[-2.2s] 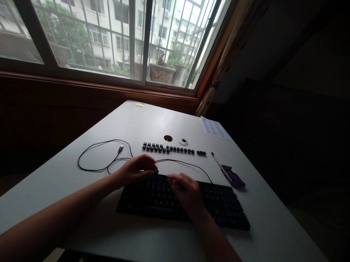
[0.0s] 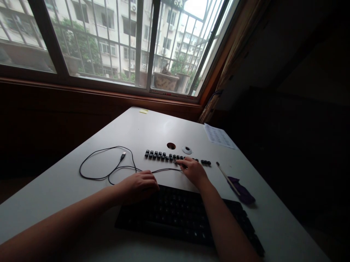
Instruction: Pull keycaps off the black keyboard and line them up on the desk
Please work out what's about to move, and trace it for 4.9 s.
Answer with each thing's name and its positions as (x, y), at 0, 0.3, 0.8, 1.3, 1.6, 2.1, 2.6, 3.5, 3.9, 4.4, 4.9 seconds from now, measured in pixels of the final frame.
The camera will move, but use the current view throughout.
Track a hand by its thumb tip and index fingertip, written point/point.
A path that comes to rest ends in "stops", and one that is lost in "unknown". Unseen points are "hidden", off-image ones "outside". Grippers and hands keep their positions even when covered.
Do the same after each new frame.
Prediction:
wire keycap puller with black handle: (183, 165) (182, 165) (181, 165) (189, 153) (190, 161) (184, 182) (178, 190) (182, 189) (177, 189) (182, 192) (181, 189)
left hand: (156, 192)/(159, 192) (156, 191)/(159, 192) (155, 191)/(159, 192) (156, 191)/(159, 192) (155, 191)/(158, 192) (156, 190)/(158, 191) (156, 190)/(158, 191) (154, 193)/(161, 193) (156, 208)/(167, 201) (160, 215)/(172, 205) (161, 215)/(175, 211)
right hand: (181, 166)/(176, 161) (180, 166)/(175, 160) (180, 166)/(175, 159) (186, 156)/(185, 156) (187, 161)/(184, 164) (181, 185)/(179, 189) (174, 195)/(174, 198) (176, 193)/(175, 196) (172, 194)/(173, 197) (175, 194)/(174, 197) (175, 192)/(174, 195)

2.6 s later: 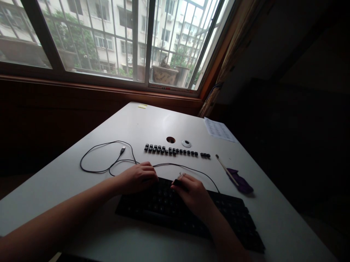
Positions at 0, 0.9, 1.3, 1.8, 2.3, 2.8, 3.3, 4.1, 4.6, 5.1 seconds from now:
left hand: (156, 181)/(158, 183) (154, 184)/(161, 185) (156, 198)/(167, 192) (160, 205)/(172, 195) (161, 204)/(175, 200) (160, 204)/(174, 199) (160, 204)/(174, 197) (161, 204)/(177, 189) (163, 191)/(167, 181) (160, 189)/(167, 185)

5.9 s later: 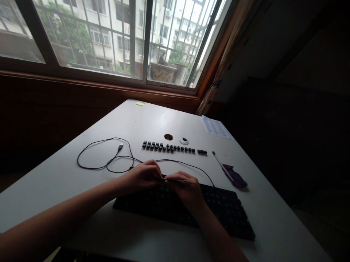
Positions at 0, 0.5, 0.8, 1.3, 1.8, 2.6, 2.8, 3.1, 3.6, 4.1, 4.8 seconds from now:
wire keycap puller with black handle: (176, 180) (175, 179) (176, 181) (179, 180) (184, 175) (176, 183) (174, 184) (172, 185) (173, 183) (174, 183) (193, 171)
black keycap: (162, 178) (159, 175) (160, 174) (157, 173) (159, 172) (160, 176) (162, 177) (162, 179) (162, 177) (165, 178) (184, 166)
left hand: (159, 184)/(161, 180) (159, 179)/(158, 172) (159, 177)/(158, 174) (159, 179)/(157, 175) (158, 177)/(162, 172) (159, 180)/(158, 174) (160, 184)/(158, 178) (159, 185)/(157, 178) (159, 176)/(160, 173) (151, 171)/(154, 170) (147, 171)/(149, 173)
right hand: (167, 183)/(165, 180) (168, 180)/(168, 179) (169, 181)/(167, 180) (171, 180)/(168, 178) (176, 173)/(176, 177) (172, 180)/(167, 175) (167, 184)/(163, 177) (166, 185)/(163, 179) (168, 183)/(167, 178) (169, 182)/(168, 177) (186, 170)/(187, 166)

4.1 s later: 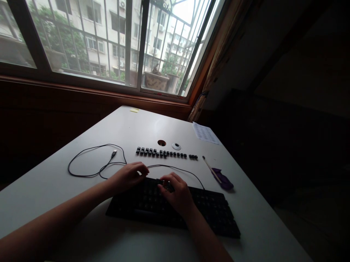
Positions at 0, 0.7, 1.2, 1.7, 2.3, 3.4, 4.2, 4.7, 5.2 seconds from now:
wire keycap puller with black handle: (167, 186) (185, 174) (180, 159) (177, 158) (177, 159) (195, 145) (173, 179) (176, 179) (178, 181)
black keycap: (159, 181) (176, 170) (173, 158) (170, 155) stops
left hand: (145, 175)/(148, 175) (141, 176)/(143, 178) (141, 176)/(143, 178) (143, 177)/(144, 178) (142, 177)/(145, 178) (142, 177)/(144, 178) (155, 202)/(166, 191) (155, 201)/(167, 192) (155, 202)/(168, 194)
right hand: (162, 185)/(161, 181) (179, 173)/(179, 170) (174, 160)/(174, 159) (172, 158)/(172, 154) (173, 158)/(169, 155) (190, 145)/(186, 146) (167, 185)/(166, 187) (169, 182)/(170, 187) (170, 183)/(171, 188)

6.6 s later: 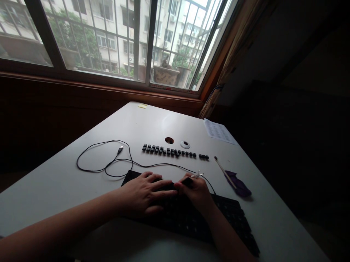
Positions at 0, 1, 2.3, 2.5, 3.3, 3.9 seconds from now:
wire keycap puller with black handle: (188, 181) (182, 186) (182, 186) (182, 186) (188, 176) (184, 177)
black keycap: hidden (164, 185) (163, 187) (163, 187) (159, 179) (159, 176)
left hand: (163, 210)/(178, 192) (160, 189)/(165, 183) (160, 189)/(164, 188) (159, 188)/(163, 188) (157, 179)/(157, 178) (156, 176)/(158, 175)
right hand: (177, 183)/(179, 190) (171, 188)/(172, 184) (171, 190)/(172, 188) (173, 191)/(174, 189) (180, 180)/(180, 186) (179, 180)/(176, 182)

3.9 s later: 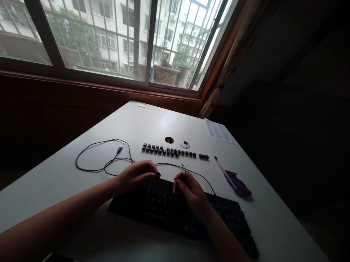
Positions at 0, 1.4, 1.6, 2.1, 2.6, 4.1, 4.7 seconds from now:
wire keycap puller with black handle: (184, 177) (171, 186) (183, 170) (189, 158) stops
black keycap: (158, 175) (159, 179) (174, 164) (183, 158) stops
left hand: (156, 176)/(157, 175) (156, 182)/(156, 176) (155, 179)/(158, 175) (155, 179)/(158, 178) (156, 181)/(159, 180) stops
right hand: (178, 180)/(176, 182) (162, 185)/(161, 179) (176, 169)/(175, 163) (185, 160)/(184, 157) (185, 159)/(183, 156) (187, 158)/(182, 154) (186, 157)/(183, 153)

